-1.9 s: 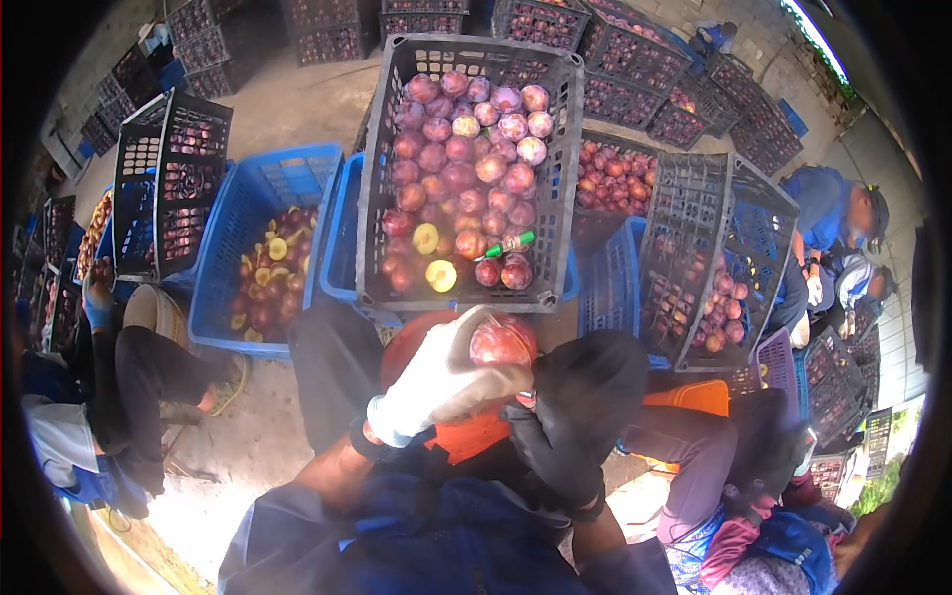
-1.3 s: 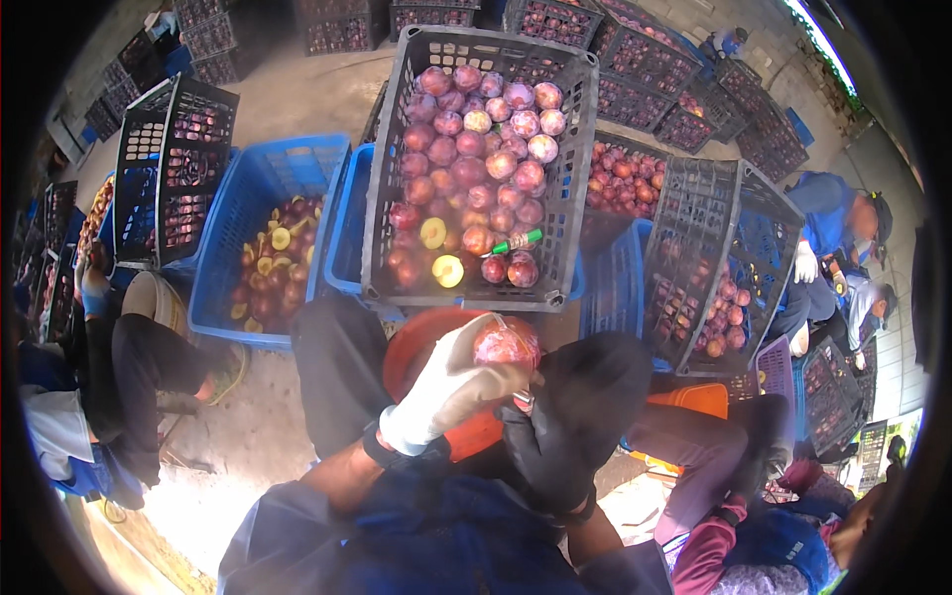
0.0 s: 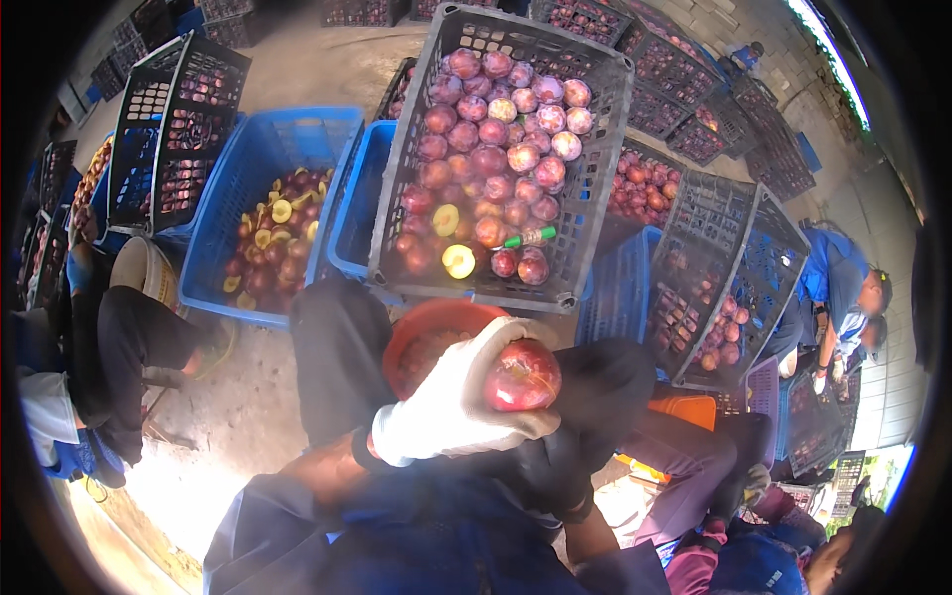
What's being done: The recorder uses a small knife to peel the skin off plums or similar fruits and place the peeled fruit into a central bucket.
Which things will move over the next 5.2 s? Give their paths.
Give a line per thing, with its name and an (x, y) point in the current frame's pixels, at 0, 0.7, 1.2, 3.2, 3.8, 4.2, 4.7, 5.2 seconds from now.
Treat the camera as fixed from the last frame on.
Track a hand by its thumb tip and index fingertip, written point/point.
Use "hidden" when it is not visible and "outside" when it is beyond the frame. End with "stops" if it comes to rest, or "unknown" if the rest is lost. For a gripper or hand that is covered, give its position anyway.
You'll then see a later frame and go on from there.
red plum, later its half with the pit: (521, 376) (451, 303) (399, 293) (468, 294) (511, 295) (543, 296) (500, 319) (443, 329)
yellow-fleshed plum half: hidden hidden hidden hidden hidden (448, 313) (389, 305) hidden
left hand: (548, 433)/(542, 335) (490, 315)/(486, 270) (431, 289)/(451, 278) (475, 307)/(471, 259) (478, 303)/(488, 290) (433, 270)/(487, 291) (387, 271)/(428, 276) (432, 325)/(432, 260)
right hand: (510, 429)/(520, 399) (485, 368)/(488, 374) (471, 355)/(477, 338) (489, 273)/(485, 272) (481, 299)/(496, 286) (534, 284)/(546, 258) (481, 325)/(504, 277) (455, 304)/(450, 287)

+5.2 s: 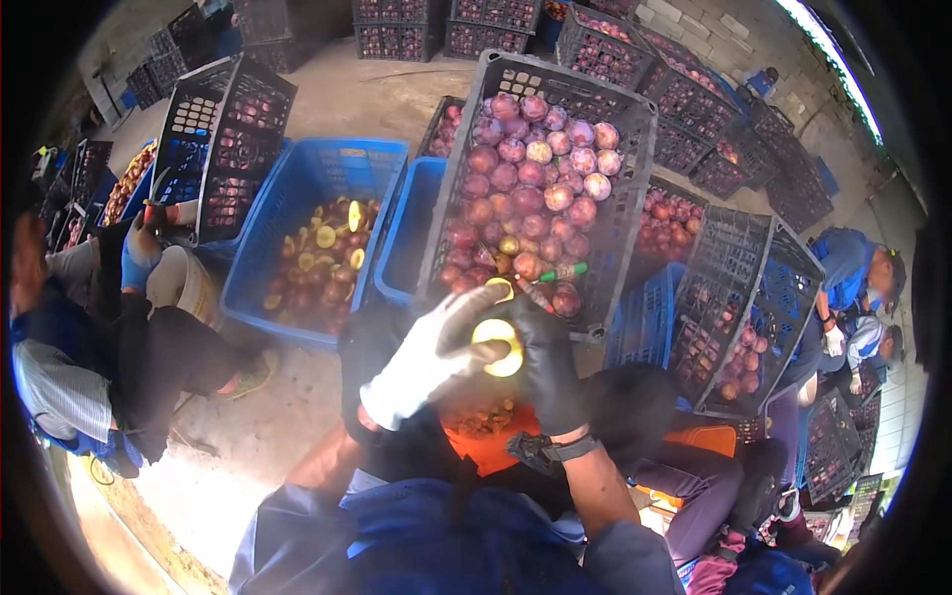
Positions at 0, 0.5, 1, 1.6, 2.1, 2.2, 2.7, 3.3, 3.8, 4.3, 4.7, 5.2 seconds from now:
red plum, later its half with the pit: (497, 348) (476, 321) (499, 298) stops
red-orange plum, later its half with the pit: hidden hidden (526, 267) (533, 262) (540, 257) (534, 261) (494, 303) (485, 304) (480, 308) (465, 291) stops
small curved knife with red handle: (533, 293) (533, 293) (563, 246) (642, 235) (629, 251) (601, 251) (499, 299) (476, 299) (469, 299) (462, 317) stops
left hand: (485, 345)/(483, 289) (483, 320)/(477, 303) (514, 284)/(500, 268) (526, 274)/(526, 254) (544, 281)/(543, 241) (544, 284)/(541, 241) (482, 277)/(505, 267) (466, 281)/(488, 275) (466, 277)/(486, 275) (426, 255)/(473, 261) stops
right hand: (504, 328)/(499, 313) (528, 318)/(526, 320) (558, 274)/(565, 273) (613, 276)/(621, 276) (598, 286)/(586, 274) (581, 287)/(566, 274) (524, 331)/(506, 323) (493, 331)/(502, 329) (496, 316)/(485, 335) (482, 346)/(483, 345) (473, 347)/(482, 344) (473, 347)/(480, 339)

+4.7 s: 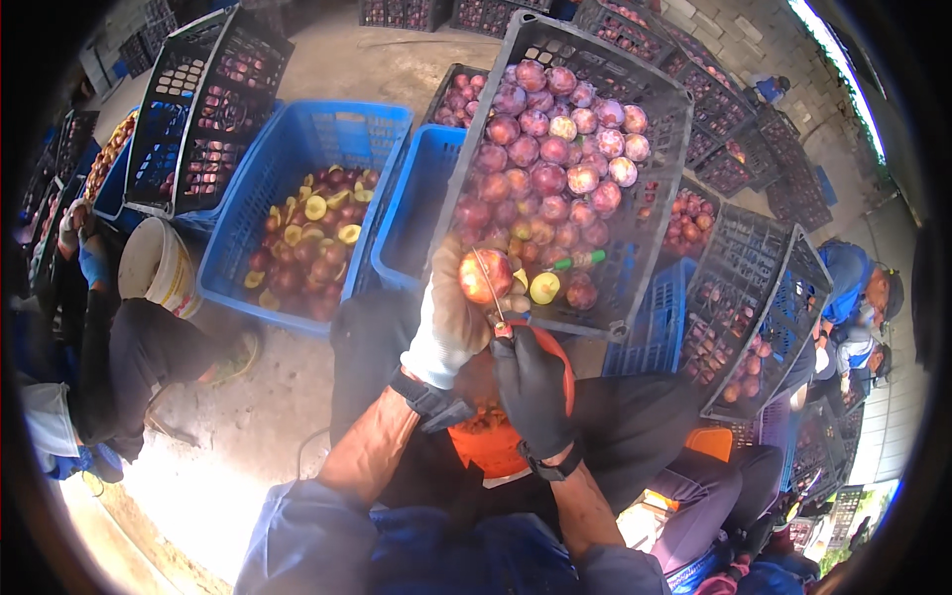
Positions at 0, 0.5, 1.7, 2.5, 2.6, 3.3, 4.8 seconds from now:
red-orange plum, later its half with the pit: (485, 275) (485, 276) (509, 289) (541, 308) (540, 310) (540, 319) (521, 324)
small curved knife with red handle: (498, 312) (500, 313) (520, 330) (544, 349) (545, 350) (544, 362) (534, 384)
left hand: (440, 234)/(502, 248) (442, 236)/(500, 249) (514, 295)/(522, 271) (551, 325)/(559, 303) (548, 325)/(560, 305) (553, 334)/(565, 305) (537, 351)/(542, 299)
right hand: (495, 346)/(503, 342) (493, 345)/(500, 335) (507, 355)/(507, 347) (537, 365)/(531, 356) (541, 361)/(536, 348) (534, 376)/(539, 357) (528, 407)/(528, 412)

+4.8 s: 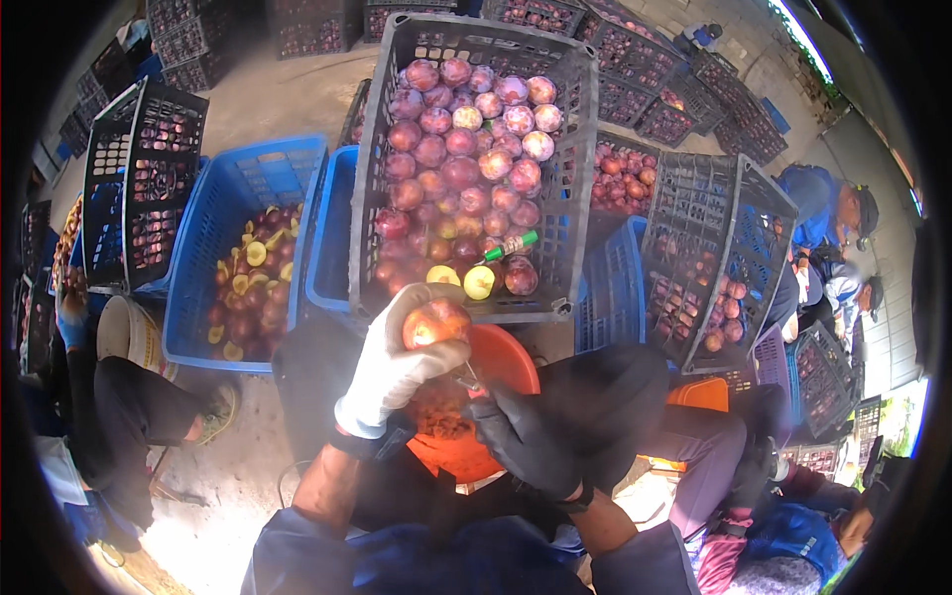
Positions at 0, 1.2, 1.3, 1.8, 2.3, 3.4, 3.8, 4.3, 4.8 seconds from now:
red-orange plum, later its half with the pit: (436, 327) hidden hidden hidden (398, 289) (445, 291) (465, 292) (437, 321) (429, 329)
yellow-fleshed plum half: hidden hidden hidden hidden hidden hidden (377, 307) (358, 324) (396, 325)
left hand: (457, 352)/(456, 296) (497, 297)/(468, 258) (497, 291)/(467, 256) (465, 279)/(459, 267) (395, 269)/(423, 261) (450, 274)/(440, 260) (339, 252)/(402, 275) (317, 266)/(382, 288) (387, 306)/(404, 295)
right hand: (470, 408)/(475, 412) (477, 289)/(487, 262) (476, 288)/(487, 262) (468, 292)/(485, 264) (386, 310)/(407, 282) (415, 291)/(434, 256) (491, 255)/(464, 240) (413, 324)/(426, 285) (402, 335)/(426, 314)

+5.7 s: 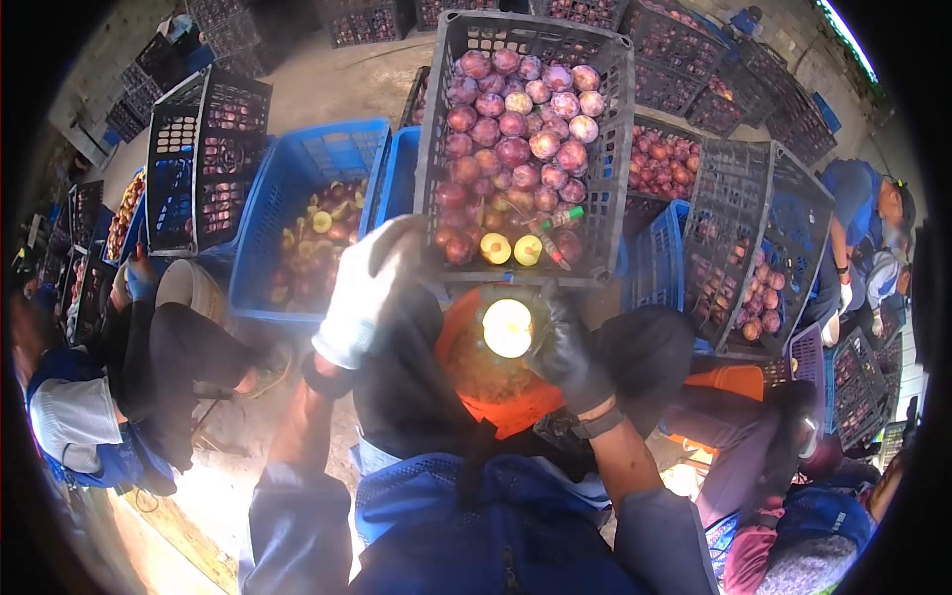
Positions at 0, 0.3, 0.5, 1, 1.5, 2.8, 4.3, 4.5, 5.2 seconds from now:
red-orange plum, later its half with the pit: (507, 327) (510, 321) (497, 321) (509, 322) (508, 305) (456, 290) (462, 306) (459, 305) (460, 298)
green-handled pitting tool: (559, 219) (559, 219) (559, 219) (559, 219) (559, 219) (546, 217) (481, 312) (482, 317) (484, 319)
left hand: (406, 241)/(415, 218) (516, 331)/(511, 275) (513, 334)/(497, 288) (512, 331)/(513, 292) (496, 303)/(506, 283) (425, 257)/(472, 264) (425, 262)/(479, 291) (425, 265)/(474, 290) (441, 264)/(468, 279)
right hand: (553, 279)/(495, 292) (540, 290)/(508, 284) (533, 285)/(500, 276) (517, 323)/(506, 294) (516, 306)/(512, 279) (560, 223)/(565, 222) (521, 319)/(516, 306) (515, 329)/(512, 321) (487, 340)/(490, 327)

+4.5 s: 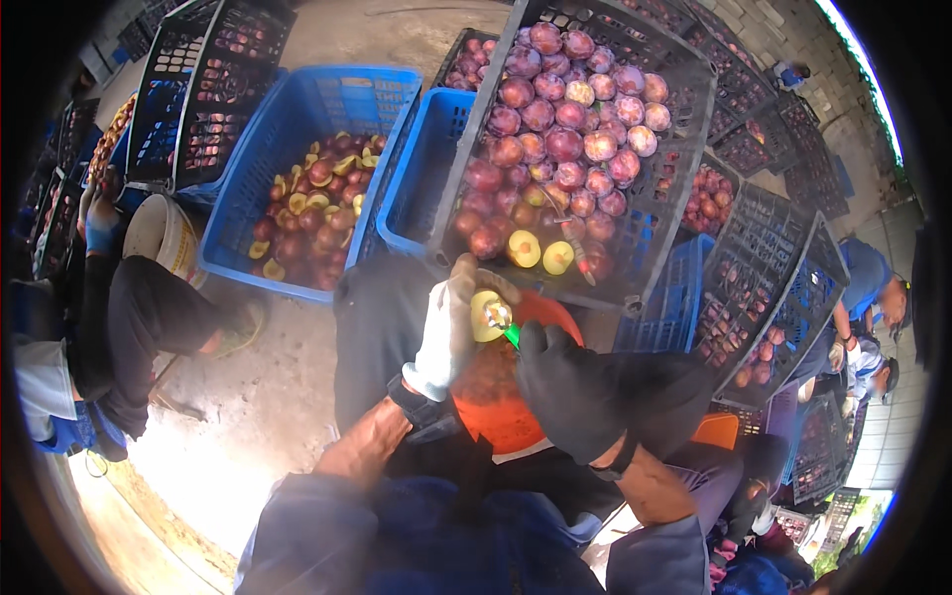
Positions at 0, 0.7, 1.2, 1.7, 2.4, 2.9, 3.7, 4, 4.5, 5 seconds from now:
red plum, later its half with the pit: (524, 248) (524, 248) (524, 248) (524, 248) (524, 248) (524, 248) (559, 265) (549, 292) (537, 305) (536, 298)
red-orange plum, later its half with the pit: (488, 315) (489, 305) (488, 295) (489, 298) (414, 228) hidden hidden hidden hidden hidden
green-handled pitting tool: (513, 335) (515, 337) (514, 338) (502, 343) (574, 373) (593, 359) (617, 341) (595, 338) (552, 340) (551, 343)
left hand: (458, 260)/(506, 298) (477, 262)/(501, 284) (474, 258)/(498, 272) (480, 255)/(503, 277) (399, 179)/(439, 201) (433, 157)/(436, 139) (565, 254)/(571, 240) (551, 284)/(560, 261) (516, 259)/(539, 273) (525, 271)/(533, 267)
right hand: (545, 353)/(544, 344) (509, 358)/(515, 343) (498, 350)/(494, 353) (480, 358)/(482, 353) (550, 385)/(556, 372) (516, 511)/(535, 494) (572, 350)/(568, 347) (558, 341)/(572, 326) (538, 356)/(554, 335) (522, 352)/(524, 356)

